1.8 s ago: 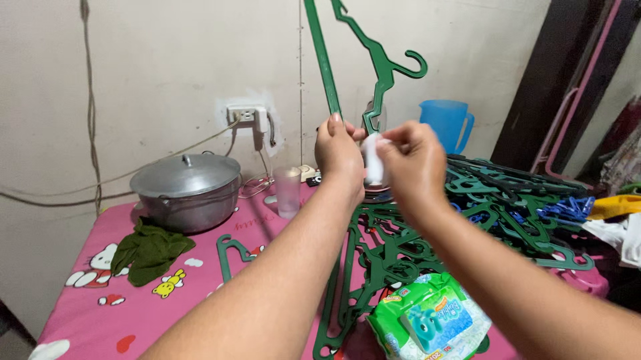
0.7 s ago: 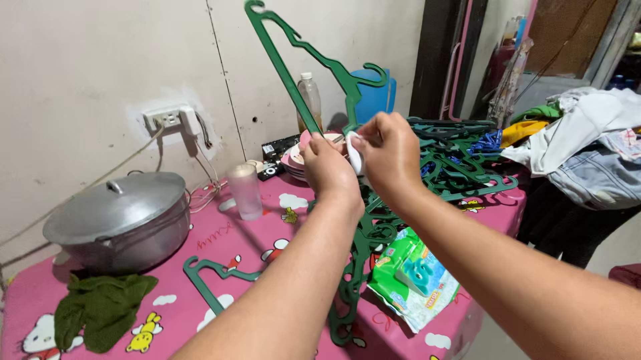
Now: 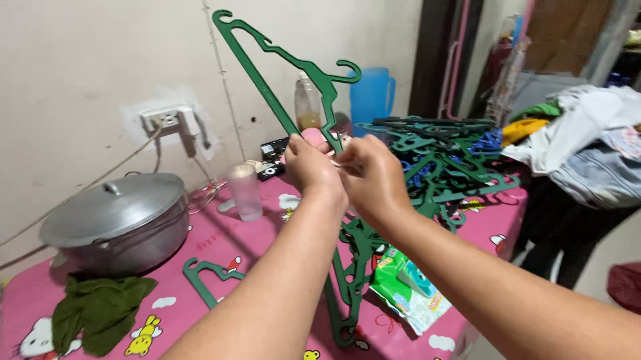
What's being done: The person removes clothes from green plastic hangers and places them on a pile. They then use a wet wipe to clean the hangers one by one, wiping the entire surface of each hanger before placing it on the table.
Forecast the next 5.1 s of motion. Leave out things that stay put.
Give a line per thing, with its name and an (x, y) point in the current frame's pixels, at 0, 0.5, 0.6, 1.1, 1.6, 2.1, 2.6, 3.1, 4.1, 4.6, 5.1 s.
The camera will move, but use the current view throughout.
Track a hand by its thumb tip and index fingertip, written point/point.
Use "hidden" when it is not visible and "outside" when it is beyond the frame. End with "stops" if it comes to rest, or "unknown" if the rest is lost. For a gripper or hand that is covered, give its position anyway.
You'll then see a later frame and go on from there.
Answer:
green plastic hanger: (301, 90) (332, 61) (349, 56) (428, 39) (451, 35) (450, 52) (418, 56) (402, 78) (405, 83) (463, 86) (517, 94)
white wet wipe: (339, 163) (345, 156) (348, 141) (363, 101) (377, 82) (360, 103) (339, 124) (364, 96) (370, 132) (375, 108) (399, 77)
left hand: (293, 136)/(313, 135) (293, 120)/(318, 127) (301, 118)/(325, 126) (334, 106)/(356, 124) (336, 111)/(362, 132) (344, 105)/(357, 135) (321, 111)/(341, 133) (344, 126)/(308, 121) (342, 105)/(345, 95) (372, 129)/(367, 116) (365, 164)/(369, 159)
right hand: (338, 168)/(348, 162) (343, 144)/(353, 139) (348, 122)/(356, 118) (368, 77)/(365, 90) (379, 64)/(367, 75) (371, 84)/(360, 94) (349, 95)/(339, 105) (376, 75)/(364, 82) (377, 113)/(374, 115) (383, 88)/(375, 99) (402, 61)/(403, 66)

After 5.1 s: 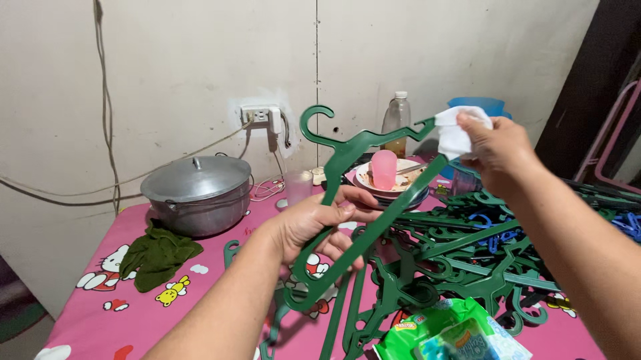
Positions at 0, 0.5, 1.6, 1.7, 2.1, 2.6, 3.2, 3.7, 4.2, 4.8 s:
green plastic hanger: (366, 185) (343, 199) (193, 283) (181, 285) (195, 287) (193, 308) (177, 301) stops
green plastic hanger: (363, 300) (363, 300) (363, 300) (363, 300) (363, 300) (363, 300) (375, 284) (366, 225) (387, 179) (427, 213)
white wet wipe: (459, 130) (384, 146) (392, 184) (379, 203) (345, 259) (353, 286) (395, 296) (396, 224) (366, 181) (452, 101)
left hand: (356, 209)/(373, 205) (367, 208)/(380, 211) (267, 246)/(262, 245) (250, 253)/(247, 252) (264, 291)/(255, 282) (275, 316)/(260, 297) (310, 305)/(299, 270) (347, 199)/(391, 220) (378, 161)/(399, 178) (416, 179)/(432, 193)
right hand: (463, 113)/(471, 119) (374, 150)/(403, 108) (399, 165)/(403, 167) (386, 185)/(390, 187) (344, 238)/(346, 242) (352, 268)/(359, 266) (397, 286)/(407, 281) (404, 220)/(409, 218) (370, 203)/(370, 186) (449, 127)/(456, 114)

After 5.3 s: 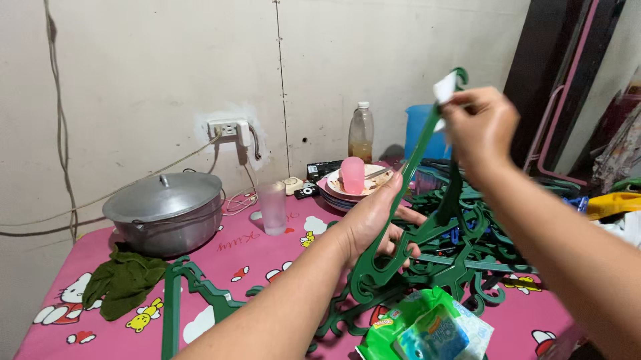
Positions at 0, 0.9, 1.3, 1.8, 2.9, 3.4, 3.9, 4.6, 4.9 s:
green plastic hanger: (421, 190) (355, 155) (340, 137) (339, 126) (372, 138) (369, 148) (377, 189) (398, 193) (389, 200)
white wet wipe: (445, 95) (349, 202) (350, 208) (354, 191) (420, 134) (431, 149) (435, 131) (408, 120) (401, 145)
left hand: (395, 172)/(410, 191) (323, 151)/(378, 169) (309, 143)/(369, 160) (304, 137)/(364, 148) (327, 133)/(386, 158) (328, 145)/(386, 168) (410, 184)/(340, 153) (376, 148)/(415, 166) (400, 181)/(415, 195)
right hand: (443, 107)/(448, 105) (359, 219)/(361, 211) (363, 225)/(357, 214) (372, 211)/(368, 200) (427, 140)/(434, 139) (439, 142)/(447, 137) (457, 110)/(457, 117) (414, 110)/(425, 105) (407, 134)/(419, 127)

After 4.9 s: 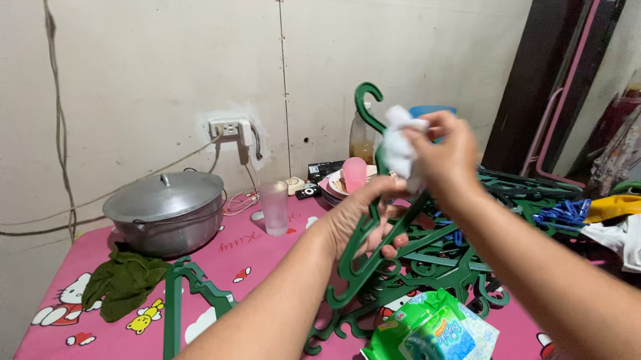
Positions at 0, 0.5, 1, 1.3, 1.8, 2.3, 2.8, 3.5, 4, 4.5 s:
green plastic hanger: (389, 200) (411, 206) (427, 205) (428, 208) (412, 211) (397, 197) (355, 166) (304, 151) (365, 151) (310, 130)
white wet wipe: (401, 145) (452, 150) (480, 157) (498, 162) (496, 176) (441, 198) (389, 200) (368, 233) (379, 219) (373, 233)
left hand: (399, 181)/(415, 195) (408, 199)/(444, 217) (418, 203)/(449, 228) (416, 211)/(454, 231) (401, 205)/(440, 228) (382, 184)/(431, 207) (359, 170)/(383, 156) (309, 143)/(343, 157) (346, 151)/(395, 172) (292, 125)/(359, 140)
right hand: (407, 134)/(419, 127) (463, 134)/(475, 138) (496, 144)/(500, 149) (510, 152)/(504, 159) (510, 155)/(499, 154) (459, 176)/(446, 179) (390, 199)/(397, 188) (358, 219)/(373, 194) (371, 186)/(405, 164) (374, 212)/(369, 207)

